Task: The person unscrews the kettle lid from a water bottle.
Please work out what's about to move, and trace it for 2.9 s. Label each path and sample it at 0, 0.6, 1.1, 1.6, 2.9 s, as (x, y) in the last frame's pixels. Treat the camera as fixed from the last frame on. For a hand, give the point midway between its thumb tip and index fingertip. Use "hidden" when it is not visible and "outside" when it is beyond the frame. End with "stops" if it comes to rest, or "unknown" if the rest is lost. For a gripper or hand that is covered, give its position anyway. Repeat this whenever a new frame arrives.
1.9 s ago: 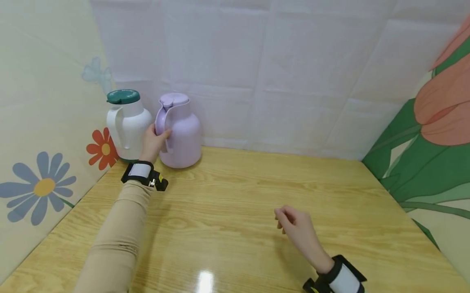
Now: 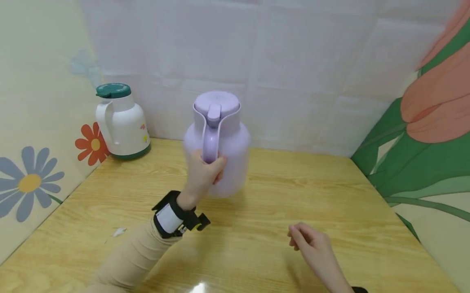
purple thermos jug: (217, 152) (238, 186) stops
purple and gray screw lid: (217, 103) (242, 141) (245, 144) stops
left hand: (231, 165) (261, 203) (264, 206) (265, 207) (268, 210)
right hand: (299, 232) (297, 233) (288, 217) (259, 157) (255, 154)

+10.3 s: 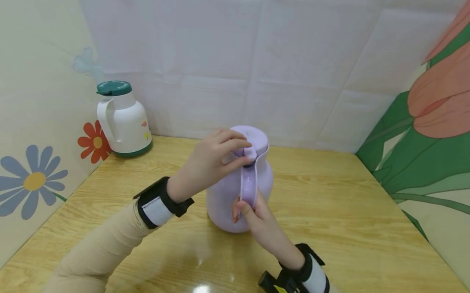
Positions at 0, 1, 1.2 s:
purple and gray screw lid: (248, 140) (240, 138) (239, 140)
left hand: (257, 156) (275, 198) (274, 199)
right hand: (247, 201) (247, 133) (240, 133)

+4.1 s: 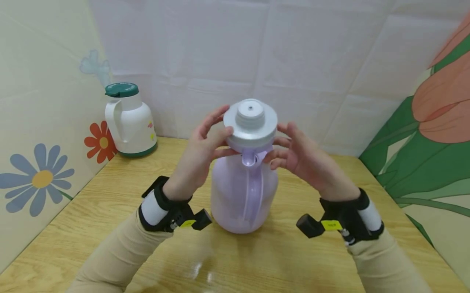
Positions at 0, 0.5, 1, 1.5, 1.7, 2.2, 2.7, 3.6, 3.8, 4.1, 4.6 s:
purple and gray screw lid: (250, 126) (258, 124) (257, 120) (241, 122) (208, 108) (181, 125) (185, 150) (182, 162) (182, 163) (181, 165) (177, 159)
left hand: (240, 116) (235, 123) (248, 150) (236, 152) (212, 142) (188, 145) (190, 167) (185, 179) (184, 180) (184, 181) (198, 155)
right hand: (282, 123) (277, 128) (272, 125) (272, 124) (296, 128) (352, 175) (363, 203) (352, 209) (349, 210) (347, 211) (343, 213)

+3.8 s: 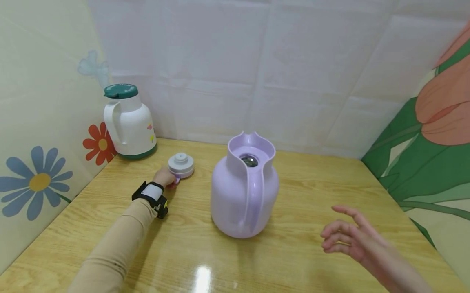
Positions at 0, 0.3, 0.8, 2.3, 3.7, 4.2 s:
purple thermos jug: (245, 191) (245, 191) (245, 191) (243, 182) (210, 128) hidden
left hand: (184, 182) (184, 182) (198, 158) (268, 198) (218, 124) unknown
right hand: (351, 216) (350, 216) (345, 219) (252, 228) (318, 239) unknown

